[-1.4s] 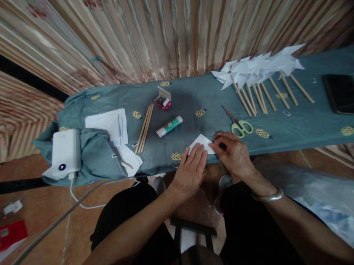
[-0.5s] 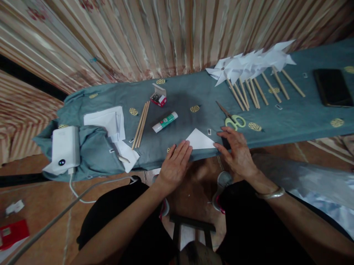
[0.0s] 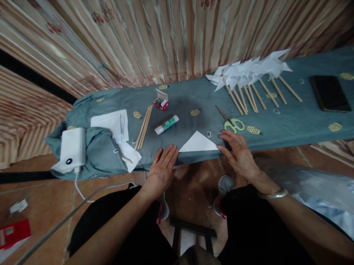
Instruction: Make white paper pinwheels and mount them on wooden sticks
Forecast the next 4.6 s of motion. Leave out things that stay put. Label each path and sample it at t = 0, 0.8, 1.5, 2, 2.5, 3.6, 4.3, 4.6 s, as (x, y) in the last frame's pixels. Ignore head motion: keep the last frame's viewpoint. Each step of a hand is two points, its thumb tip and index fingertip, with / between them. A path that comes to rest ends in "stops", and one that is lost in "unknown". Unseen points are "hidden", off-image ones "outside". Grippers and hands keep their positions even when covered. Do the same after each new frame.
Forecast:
white paper square: (198, 144) (202, 136) (201, 139) (201, 146) (196, 144) (194, 138) (192, 135) (191, 135)
left hand: (173, 167)/(178, 152) (190, 155)/(196, 138) (196, 153)/(199, 149) (194, 157)/(199, 154) (188, 152)/(189, 140) (187, 144)/(189, 143) (201, 159)/(200, 140) (202, 160)/(200, 139)
right hand: (219, 147)/(218, 137) (213, 146)/(212, 146) (217, 151)/(206, 147) (214, 152)/(208, 150) (208, 144)/(206, 142) (207, 140)/(205, 140) (204, 135)/(205, 127) (203, 134)/(205, 126)

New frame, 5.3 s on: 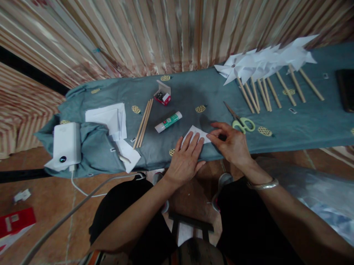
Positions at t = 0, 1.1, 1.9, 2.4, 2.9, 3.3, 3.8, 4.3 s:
white paper square: (195, 135) (198, 136) (196, 138) (196, 138) (194, 139) (198, 134) (206, 139) (199, 134)
left hand: (207, 162)/(204, 140) (205, 162)/(202, 140) (178, 167)/(179, 149) (174, 170)/(175, 152) (183, 157)/(181, 139) (183, 141)/(179, 130) (197, 145)/(193, 152) (188, 140)/(185, 145)
right hand: (208, 134)/(210, 125) (205, 141)/(208, 126) (219, 140)/(216, 127) (224, 137)/(215, 128) (203, 139)/(201, 135) (213, 143)/(209, 142) (225, 145)/(220, 144) (241, 129)/(240, 124)

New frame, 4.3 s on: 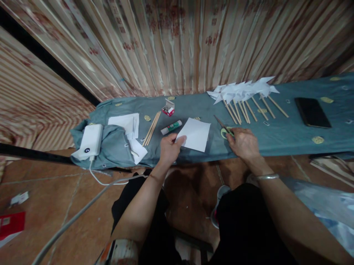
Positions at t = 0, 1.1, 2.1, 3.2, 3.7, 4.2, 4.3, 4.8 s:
white paper square: (194, 135) (180, 123) (184, 124) (184, 125) (184, 125) (185, 125) (185, 125) (188, 127)
green-handled scissors: (224, 128) (207, 146) (203, 149) stops
left hand: (185, 137)/(183, 142) (172, 127)/(173, 133) (177, 130)/(176, 134) (177, 129)/(178, 132) (177, 129)/(177, 131) (178, 129)/(178, 131) (179, 129)/(179, 130) (181, 130)/(180, 131)
right hand: (227, 134)/(227, 131) (210, 150)/(202, 149) (205, 156)/(198, 152) stops

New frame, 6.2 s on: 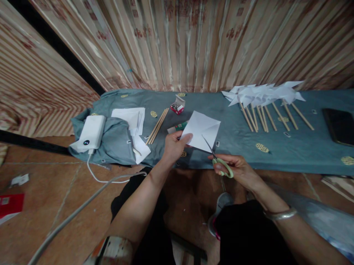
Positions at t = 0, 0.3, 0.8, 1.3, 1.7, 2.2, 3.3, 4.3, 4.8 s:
white paper square: (201, 132) (201, 131) (201, 132) (197, 130) (213, 154) (210, 133) (185, 123) (192, 127) (193, 127)
green-handled scissors: (215, 157) (215, 156) (214, 157) (239, 148) (239, 140) (238, 131) (209, 156) (207, 160) (207, 160)
left hand: (194, 134)/(192, 137) (194, 134)/(192, 136) (193, 134)/(192, 136) (189, 134)/(189, 135) (203, 153)/(200, 154) (203, 136)/(203, 133) (192, 130)/(187, 127) (197, 134)/(192, 128) (198, 134)/(193, 132)
right hand: (214, 166)/(210, 158) (214, 165)/(209, 158) (213, 166)/(207, 160) (234, 156)/(227, 150) (229, 152)/(230, 139) (222, 140)/(227, 133) (205, 164)/(202, 161) (203, 169)/(200, 168) (203, 169)/(200, 167)

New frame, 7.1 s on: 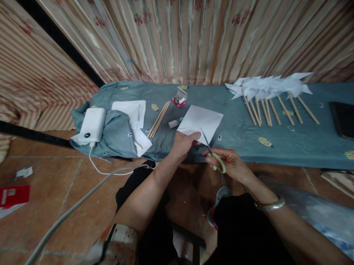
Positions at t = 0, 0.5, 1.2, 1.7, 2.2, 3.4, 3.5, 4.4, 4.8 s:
white paper square: (200, 124) (202, 125) (202, 125) (202, 124) (202, 123) (206, 125) (208, 127) (215, 136) (220, 129)
green-handled scissors: (211, 152) (211, 151) (212, 150) (211, 150) (211, 150) (249, 129) (255, 126) (244, 129) (247, 127)
left hand: (202, 133)/(199, 126) (204, 134)/(200, 126) (205, 134)/(201, 124) (205, 134)/(200, 124) (205, 133)/(200, 124) (205, 135)/(202, 130) (206, 136)/(203, 131) (208, 142)/(207, 142) (216, 140)/(212, 140)
right hand: (205, 160)/(204, 159) (206, 160)/(205, 158) (205, 158)/(205, 158) (204, 160)/(206, 159) (203, 159)/(206, 159) (239, 133)/(237, 131) (244, 129)/(241, 129) (227, 139)/(233, 131) (228, 135)/(235, 129)

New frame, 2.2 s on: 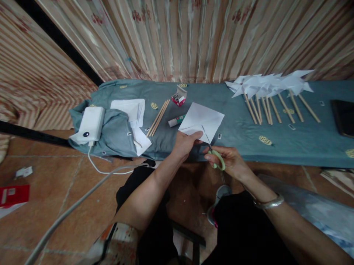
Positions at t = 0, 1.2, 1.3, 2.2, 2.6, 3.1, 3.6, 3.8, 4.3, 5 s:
white paper square: (202, 122) (206, 124) (208, 125) (215, 135) (220, 128) (214, 128) (196, 116) (194, 116) (198, 118) (198, 119)
green-handled scissors: (211, 149) (249, 128) (256, 124) (244, 128) (247, 126) (242, 128) (221, 142) (216, 148) stops
left hand: (204, 132)/(200, 123) (204, 134)/(202, 128) (206, 135)/(203, 130) (208, 141)/(207, 141) (216, 139)/(212, 139) (211, 132)/(211, 136) (189, 120)/(192, 120) (188, 119)/(191, 119) (192, 120)/(194, 122) (192, 120)/(194, 123)
right hand: (203, 158)/(205, 158) (239, 131)/(237, 130) (244, 128)/(242, 128) (227, 137)/(233, 130) (228, 133)/(235, 127) (224, 132)/(229, 129) (218, 146)/(212, 146) (215, 155)/(207, 154) (215, 156)/(207, 155) (214, 157)/(207, 157)

